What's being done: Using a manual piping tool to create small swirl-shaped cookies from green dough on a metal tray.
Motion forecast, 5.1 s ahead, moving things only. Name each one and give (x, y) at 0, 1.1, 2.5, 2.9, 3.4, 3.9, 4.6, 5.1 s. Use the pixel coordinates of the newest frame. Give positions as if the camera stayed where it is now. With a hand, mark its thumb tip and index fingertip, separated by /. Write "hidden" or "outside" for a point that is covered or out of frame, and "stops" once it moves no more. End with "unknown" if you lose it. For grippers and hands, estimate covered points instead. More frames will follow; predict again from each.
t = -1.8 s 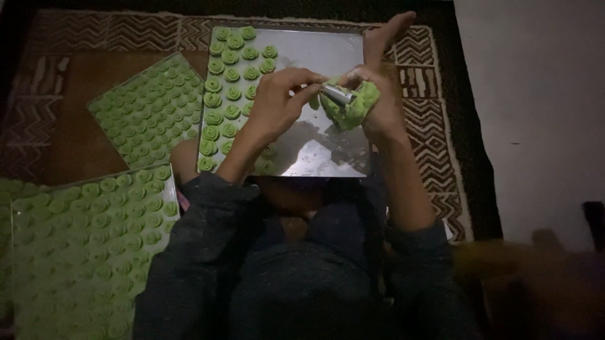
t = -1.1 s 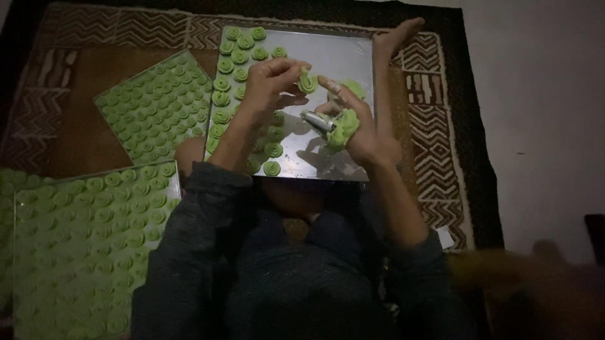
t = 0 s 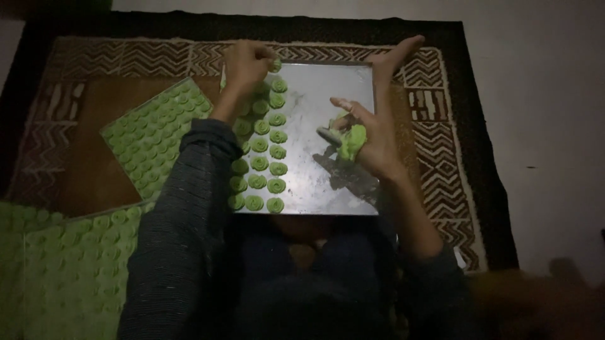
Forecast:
metal piping nozzle with green dough: (346, 141) (346, 141) (333, 163) (330, 163) (324, 160) (321, 167) (321, 161) (327, 167)
green swirl cookie: (274, 65) hidden (270, 79) stops
left hand: (270, 64)/(273, 56) (281, 65)/(282, 41) (317, 143)/(332, 149) (314, 142)/(327, 145) (307, 143)/(317, 139) (306, 145)/(324, 145) (322, 143)/(325, 132) (330, 148)/(334, 146)
right hand: (328, 135)/(332, 100) (321, 156)/(334, 111) (336, 166)/(337, 145) (338, 165)/(349, 140) (335, 165)/(347, 140) (310, 178)/(322, 177) (335, 172)/(343, 144) (330, 160)/(329, 147)

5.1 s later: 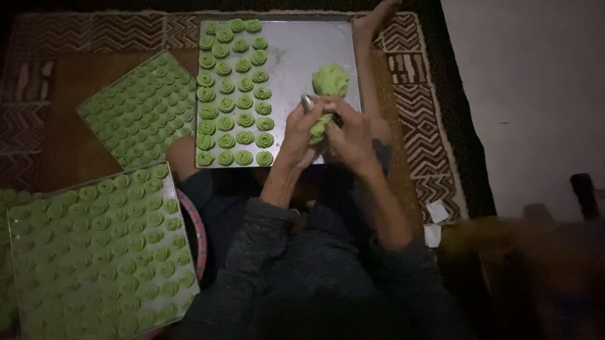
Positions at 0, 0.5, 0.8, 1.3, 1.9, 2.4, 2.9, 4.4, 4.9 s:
metal piping nozzle with green dough: (318, 121) (320, 112) (321, 111) (325, 113) (332, 114) (357, 111) (339, 128) (347, 125) (328, 107)
green swirl cookie: hidden hidden hidden (304, 81) (313, 87) (323, 108) (299, 93) (283, 153) (283, 153)
left hand: (320, 101)/(324, 100) (319, 95)/(325, 91) (318, 95)/(325, 89) (322, 99)/(323, 88) (320, 94)/(323, 85) (319, 97)/(325, 83) (283, 87)/(286, 83) (277, 145)/(292, 133) (308, 95)/(326, 93)
right hand: (321, 113)/(319, 99) (325, 111)/(322, 99) (326, 102)/(325, 96) (322, 100)/(324, 101) (330, 95)/(337, 98) (344, 115)/(348, 90) (331, 113)/(324, 86) (328, 129)/(331, 88) (338, 93)/(340, 82)

